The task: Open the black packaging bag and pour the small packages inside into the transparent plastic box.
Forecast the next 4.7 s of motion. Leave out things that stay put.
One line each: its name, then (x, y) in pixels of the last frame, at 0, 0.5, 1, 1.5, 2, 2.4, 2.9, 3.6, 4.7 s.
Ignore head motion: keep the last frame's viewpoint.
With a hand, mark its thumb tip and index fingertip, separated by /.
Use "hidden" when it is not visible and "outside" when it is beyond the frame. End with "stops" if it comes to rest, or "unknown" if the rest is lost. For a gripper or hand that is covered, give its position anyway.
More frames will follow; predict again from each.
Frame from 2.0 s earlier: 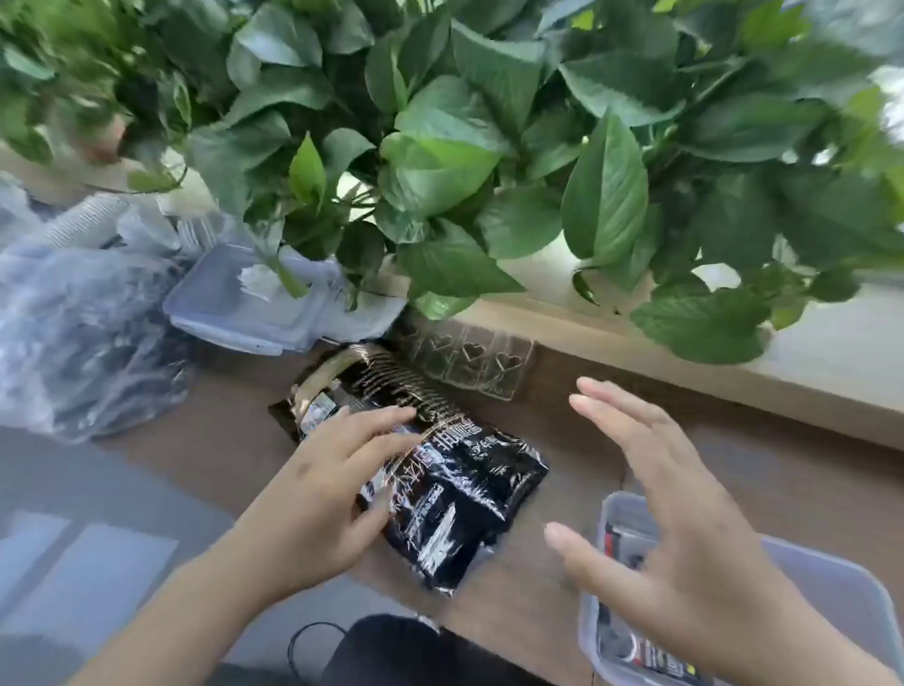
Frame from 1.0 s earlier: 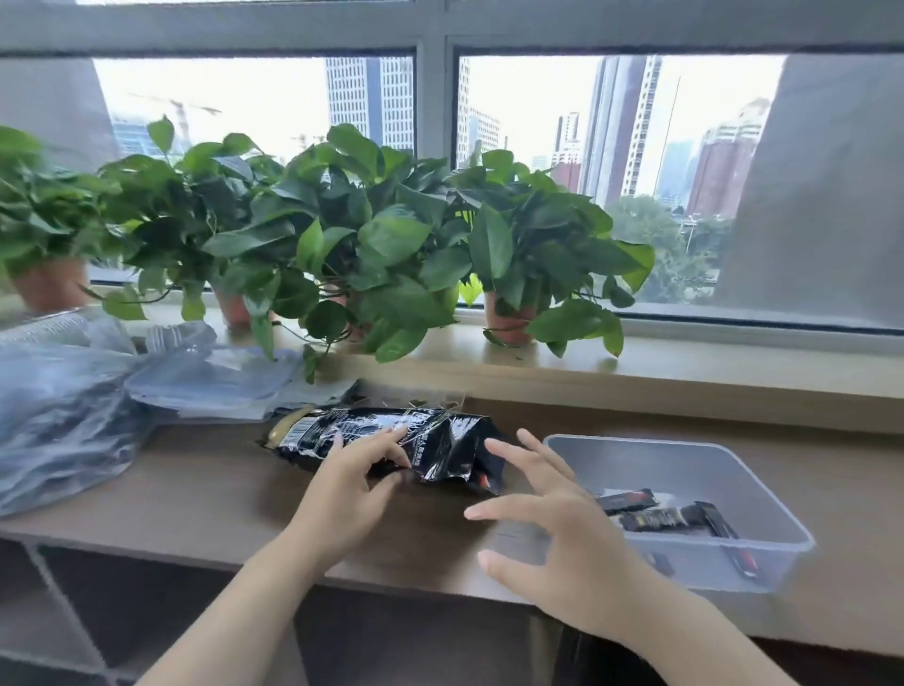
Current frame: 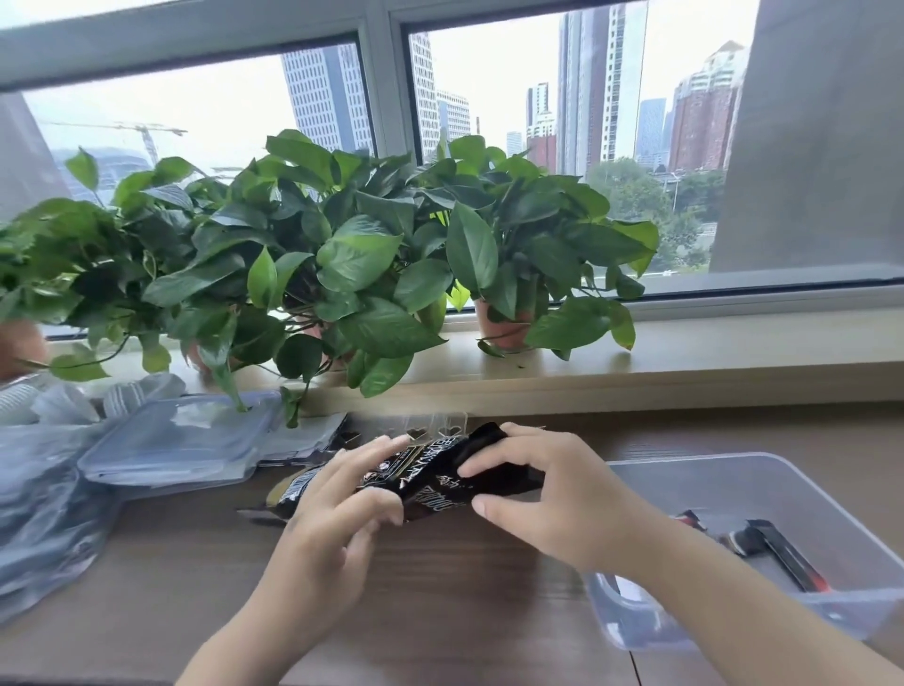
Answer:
black instant coffee bag: (410, 477) (394, 479) (395, 442) (408, 410) (543, 454) (576, 470) (564, 479) (557, 436) (529, 436)
left hand: (377, 504)/(402, 517) (389, 500)/(369, 485) (385, 445)/(376, 427) (404, 406)/(396, 384) (560, 425)/(561, 401) (515, 457)/(506, 419) (484, 494)/(459, 457) (479, 412)/(477, 380) (439, 397)/(433, 364)
right hand: (479, 496)/(459, 467) (491, 488)/(467, 467) (499, 411)/(483, 399) (533, 366)/(515, 350) (676, 419)/(677, 391) (677, 432)/(683, 409) (676, 440)/(691, 428) (715, 415)/(708, 407) (724, 405)/(714, 400)

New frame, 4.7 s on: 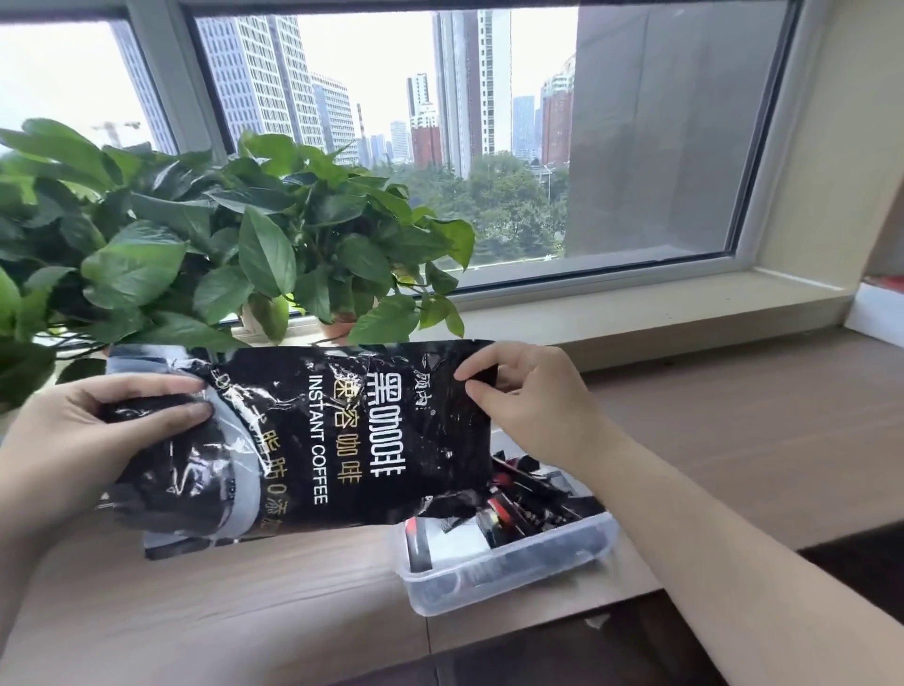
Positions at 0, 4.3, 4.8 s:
right hand: (471, 386)/(459, 384) (463, 368)/(452, 369) (474, 382)/(466, 382)

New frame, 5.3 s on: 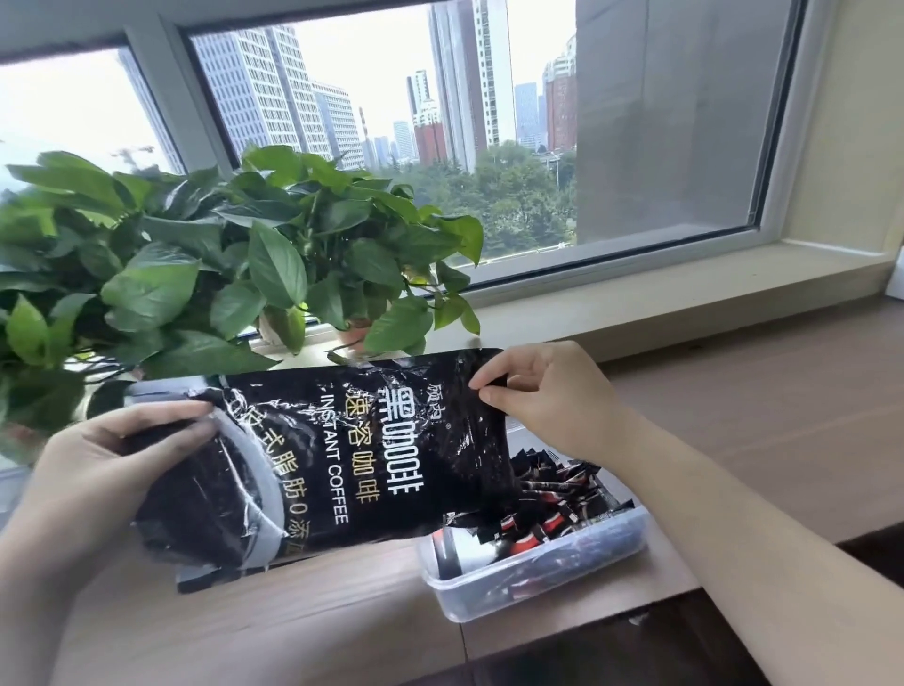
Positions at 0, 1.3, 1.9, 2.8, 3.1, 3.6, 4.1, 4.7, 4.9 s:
black instant coffee bag: (322, 460) (359, 504) (338, 493) (321, 488) (302, 484) (304, 484) (293, 488) (208, 553) (179, 566)
black coffee sachet with yellow label: hidden hidden hidden (485, 482) (507, 486) (496, 476) (491, 478) (482, 483) (482, 483)
right hand: (482, 389)/(471, 386) (482, 416)/(480, 403) (493, 469)/(497, 448) (489, 486)/(487, 477) (532, 481)/(516, 471) (500, 466)/(503, 466) (484, 487)/(478, 476) (480, 481)/(465, 451) (475, 482)/(460, 453)

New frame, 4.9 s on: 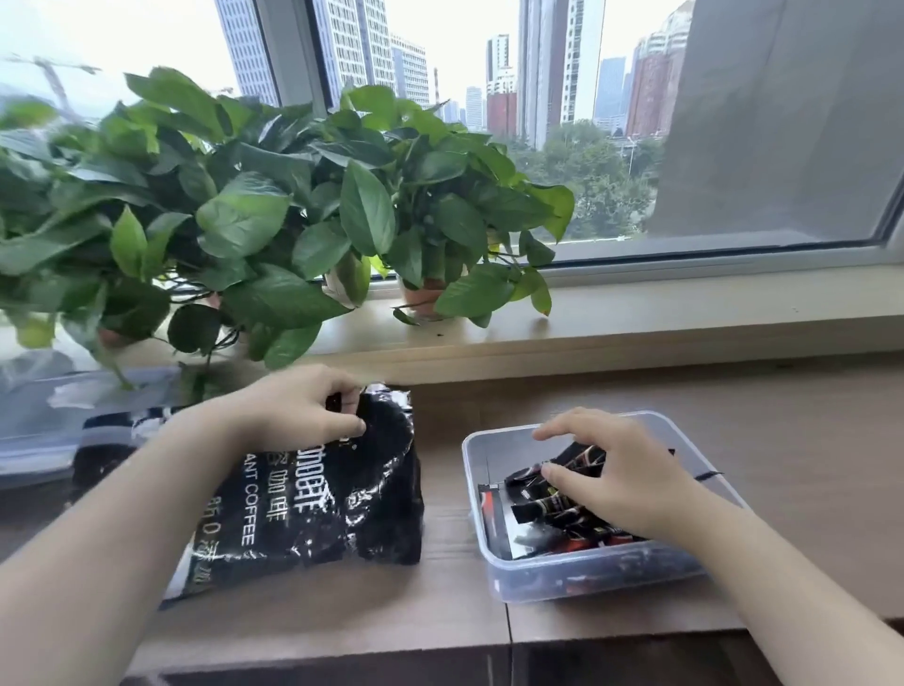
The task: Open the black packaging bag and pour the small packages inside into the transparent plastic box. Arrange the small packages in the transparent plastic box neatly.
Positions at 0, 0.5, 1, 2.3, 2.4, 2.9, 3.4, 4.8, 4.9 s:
black instant coffee bag: (254, 492) (282, 492) (254, 490) stops
transparent plastic box: (596, 509) (596, 509) (596, 509) (596, 509) (596, 509) (531, 523) (544, 549) stops
black and red coffee sachet: hidden hidden hidden hidden hidden hidden (529, 475) (552, 488) (550, 490)
left hand: (362, 425)/(334, 422) (405, 439)/(385, 436) (453, 530)/(435, 521) (484, 465)/(463, 419) (491, 488)/(478, 428) (422, 517)/(439, 471) (512, 507)/(506, 448) (482, 465)/(484, 465) (486, 471)/(486, 472)
right hand: (545, 467)/(533, 434) (532, 456)/(524, 415) (536, 453)/(526, 418) (608, 416)/(596, 396) (637, 425)/(623, 409) (593, 490)/(544, 456) (543, 515)/(530, 457) (579, 446)/(582, 465) (578, 448)/(581, 467)

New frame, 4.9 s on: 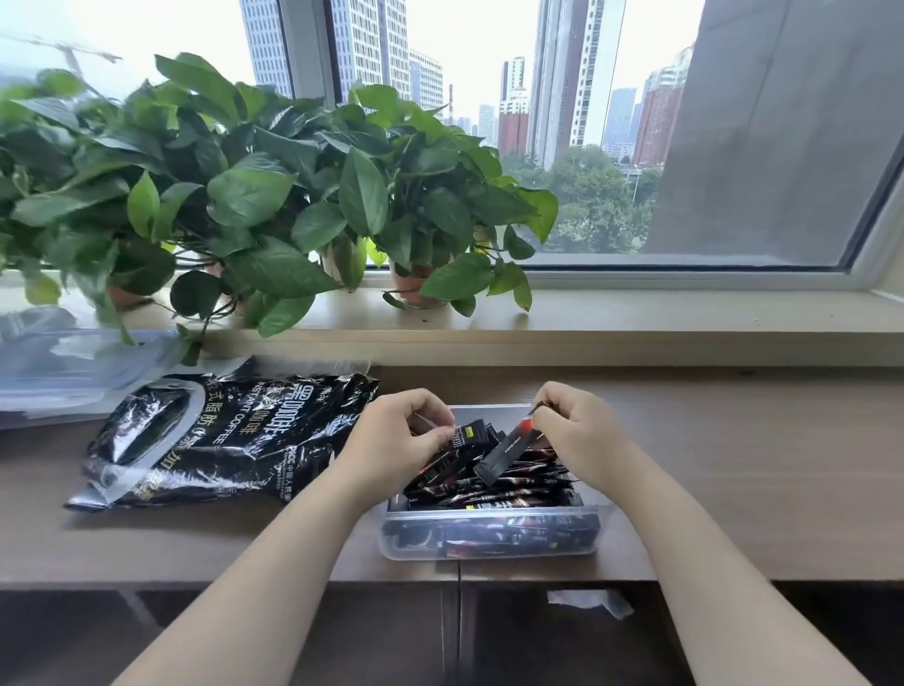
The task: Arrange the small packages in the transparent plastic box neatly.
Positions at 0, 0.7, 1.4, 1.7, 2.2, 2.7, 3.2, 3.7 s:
black and red coffee sachet: (507, 450) (515, 433) (520, 421) (523, 417) (531, 420) (525, 436) (492, 421) (483, 406)
black and red coffee sachet: (456, 437) (454, 437) (449, 431) (446, 416) (446, 434) (457, 427) (472, 414) (476, 401)
left hand: (452, 431)/(451, 431) (458, 450)/(463, 431) (453, 452)/(456, 441) (439, 433)/(452, 423) (435, 436)/(445, 409) (441, 426)/(439, 420) (441, 421)/(452, 415) (442, 413)/(448, 411)
right hand: (535, 415)/(536, 430) (535, 409)/(529, 417) (536, 404)/(537, 406) (550, 406)/(545, 398) (559, 412)/(560, 408) (552, 428)/(557, 426) (514, 405)/(526, 404) (509, 408)/(514, 397)

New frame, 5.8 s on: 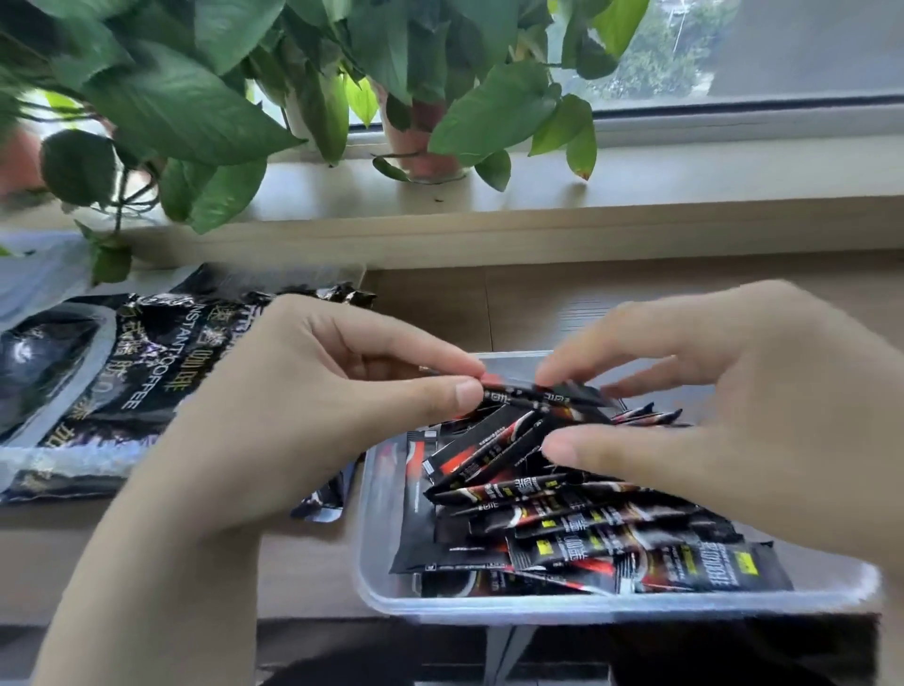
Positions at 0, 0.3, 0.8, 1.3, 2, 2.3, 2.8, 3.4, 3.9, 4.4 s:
black and red coffee sachet: (537, 405) (540, 423) (621, 390) (631, 389) (672, 339) (622, 350) (575, 348) (602, 367) (584, 342) (539, 350)
black and red coffee sachet: (530, 390) (532, 407) (617, 371) (628, 371) (670, 319) (617, 339) (564, 336) (590, 357) (584, 335) (535, 343)
black and red coffee sachet: (473, 444) (473, 444) (473, 444) (508, 427) (540, 372) (571, 377) (550, 374) (584, 375) (589, 368) (534, 371)
left hand: (476, 399)/(479, 365) (476, 409)/(484, 378) (406, 386)/(424, 374) (522, 444)/(511, 417) (538, 356)/(513, 323) (556, 344)/(556, 311) (513, 344)/(548, 329) (593, 397)/(585, 348) (553, 376)/(539, 351) (623, 387)/(582, 333)
right hand: (525, 491)/(502, 391) (544, 441)/(536, 424) (612, 403)/(616, 402) (627, 403)/(632, 405) (659, 357)/(630, 306) (634, 357)/(573, 315) (588, 358)/(532, 300) (607, 375)/(544, 335) (619, 331)/(599, 313) (592, 334)/(545, 318)

